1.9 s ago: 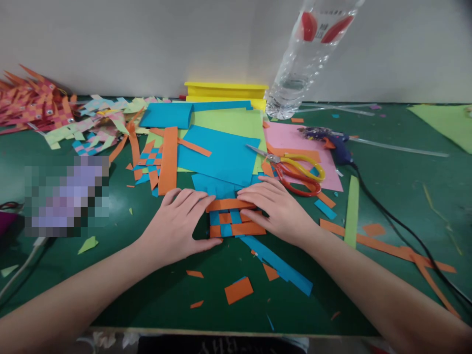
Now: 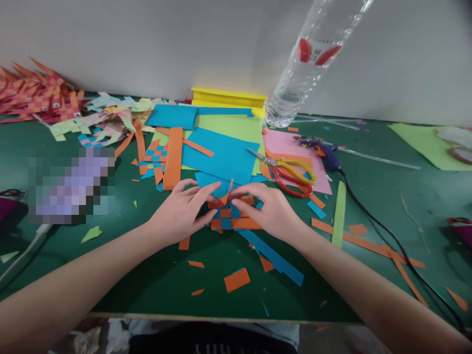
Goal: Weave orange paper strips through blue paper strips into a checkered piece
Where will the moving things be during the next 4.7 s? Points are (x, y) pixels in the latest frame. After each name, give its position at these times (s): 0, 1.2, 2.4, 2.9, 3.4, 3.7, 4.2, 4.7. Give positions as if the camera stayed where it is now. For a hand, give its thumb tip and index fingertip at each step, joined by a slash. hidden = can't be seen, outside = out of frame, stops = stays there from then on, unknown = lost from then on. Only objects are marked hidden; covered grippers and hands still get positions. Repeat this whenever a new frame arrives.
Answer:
folded orange paper strip: (228, 199) (222, 202) (221, 203) (221, 202) (218, 203) (217, 201) (218, 199) (231, 200)
left hand: (214, 207)/(223, 185) (215, 208)/(214, 207) (210, 204)/(208, 210) (209, 202)/(206, 211) (209, 202)/(208, 209) (210, 203)/(208, 209) (211, 204)/(216, 192) (210, 204)/(220, 182)
right hand: (233, 200)/(231, 199) (229, 196)/(222, 185) (229, 199)/(225, 189) (231, 204)/(226, 195) (229, 212)/(228, 215) (229, 219)/(229, 222) (225, 225)/(230, 228) (230, 215)/(227, 213)

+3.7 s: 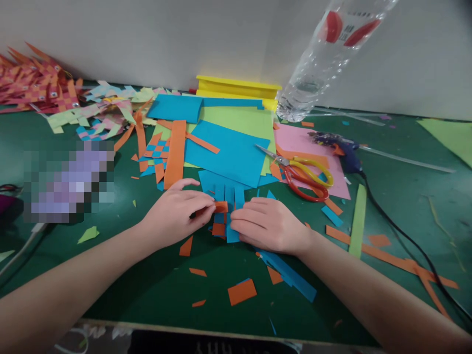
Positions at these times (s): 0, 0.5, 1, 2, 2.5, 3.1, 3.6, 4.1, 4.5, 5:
folded orange paper strip: (222, 206) (222, 204) (237, 206) (227, 208) (222, 208) (231, 207) (230, 208) (238, 207) stops
left hand: (214, 207)/(212, 213) (215, 210)/(221, 195) (215, 211)/(226, 185) (223, 244)/(226, 199) (220, 237)/(230, 196) (224, 240)/(234, 199) (222, 238)/(233, 202) (221, 235)/(230, 200) (222, 234)/(229, 200) (214, 207)/(214, 204)
right hand: (235, 227)/(234, 229) (230, 233)/(236, 236) (236, 222)/(232, 220) (228, 241)/(224, 215) (231, 237)/(228, 209) (244, 251)/(238, 205) (243, 245)/(238, 208) (243, 245)/(237, 208) (244, 244)/(239, 210) (244, 245)/(241, 205)

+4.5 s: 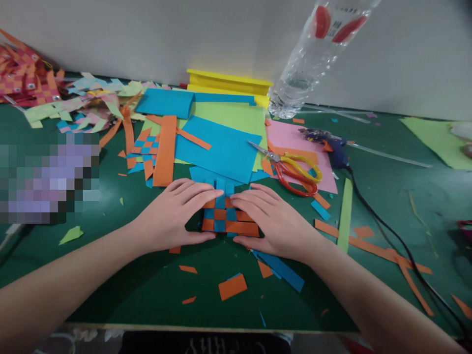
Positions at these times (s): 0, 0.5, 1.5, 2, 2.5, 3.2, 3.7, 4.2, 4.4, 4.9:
left hand: (213, 230)/(220, 195) (205, 202)/(205, 200) (207, 206)/(206, 208) (208, 209)/(207, 211) (207, 206)/(220, 192) (208, 212)/(222, 200) (213, 222)/(225, 203) (216, 226)/(228, 203) (216, 228)/(229, 206) (214, 224)/(228, 206)
right hand: (235, 239)/(231, 205) (235, 239)/(232, 200) (233, 237)/(232, 198) (233, 240)/(232, 197) (239, 241)/(229, 205) (240, 238)/(234, 220) (240, 235)/(237, 224) (239, 234)/(238, 227) (240, 232)/(239, 229) (243, 229)/(240, 231)

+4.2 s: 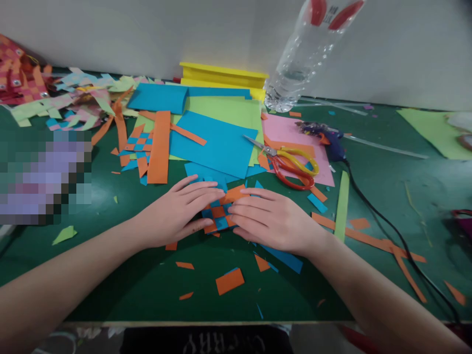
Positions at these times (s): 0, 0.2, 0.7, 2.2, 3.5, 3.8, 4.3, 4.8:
left hand: (212, 222)/(224, 198) (212, 224)/(225, 201) (210, 220)/(224, 201) (210, 219)/(224, 198) (201, 198)/(202, 191) (189, 197)/(220, 190) stops
right hand: (235, 228)/(234, 222) (236, 226)/(235, 224) (239, 224)/(236, 226) (234, 228)/(235, 223) (232, 230)/(224, 196) (232, 233)/(225, 197) (235, 225)/(229, 202) (238, 213)/(233, 199)

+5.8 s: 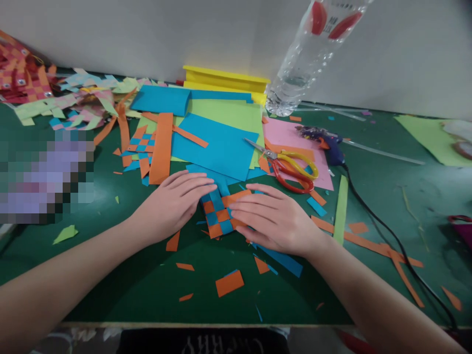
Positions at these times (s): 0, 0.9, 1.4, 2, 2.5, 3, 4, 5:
blue and orange woven paper piece: (222, 211) (221, 211) (222, 211) (228, 208) (226, 232) (227, 210) (211, 225) (207, 223)
folded orange paper strip: (230, 200) (231, 199) (231, 200) (228, 211) (225, 223) stops
left hand: (197, 198)/(214, 189) (198, 190)/(204, 173) (199, 194)/(203, 203) (191, 223)/(203, 223) (195, 255)/(185, 252) (194, 206)/(213, 179) (212, 210)/(184, 227) (208, 207)/(202, 218)
right hand: (238, 226)/(231, 219) (236, 231)/(233, 230) (235, 232)/(234, 231) (240, 215)/(244, 186) (252, 231)/(244, 243) (247, 212)/(247, 212) (232, 219)/(231, 223) (231, 225)/(226, 220)

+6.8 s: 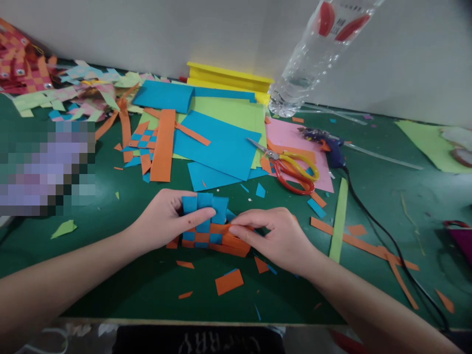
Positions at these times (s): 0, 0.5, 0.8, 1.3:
blue and orange woven paper piece: (210, 225) (220, 208) (227, 225) (234, 245)
folded orange paper strip: (221, 229) (229, 211) (237, 232) (244, 251)
left hand: (216, 212)/(210, 221) (211, 197)/(203, 212) (216, 214)/(198, 230) (225, 230)/(211, 245)
right hand: (231, 228)/(226, 233) (240, 214)/(239, 219) (242, 210)/(242, 205) (235, 219)/(240, 230)

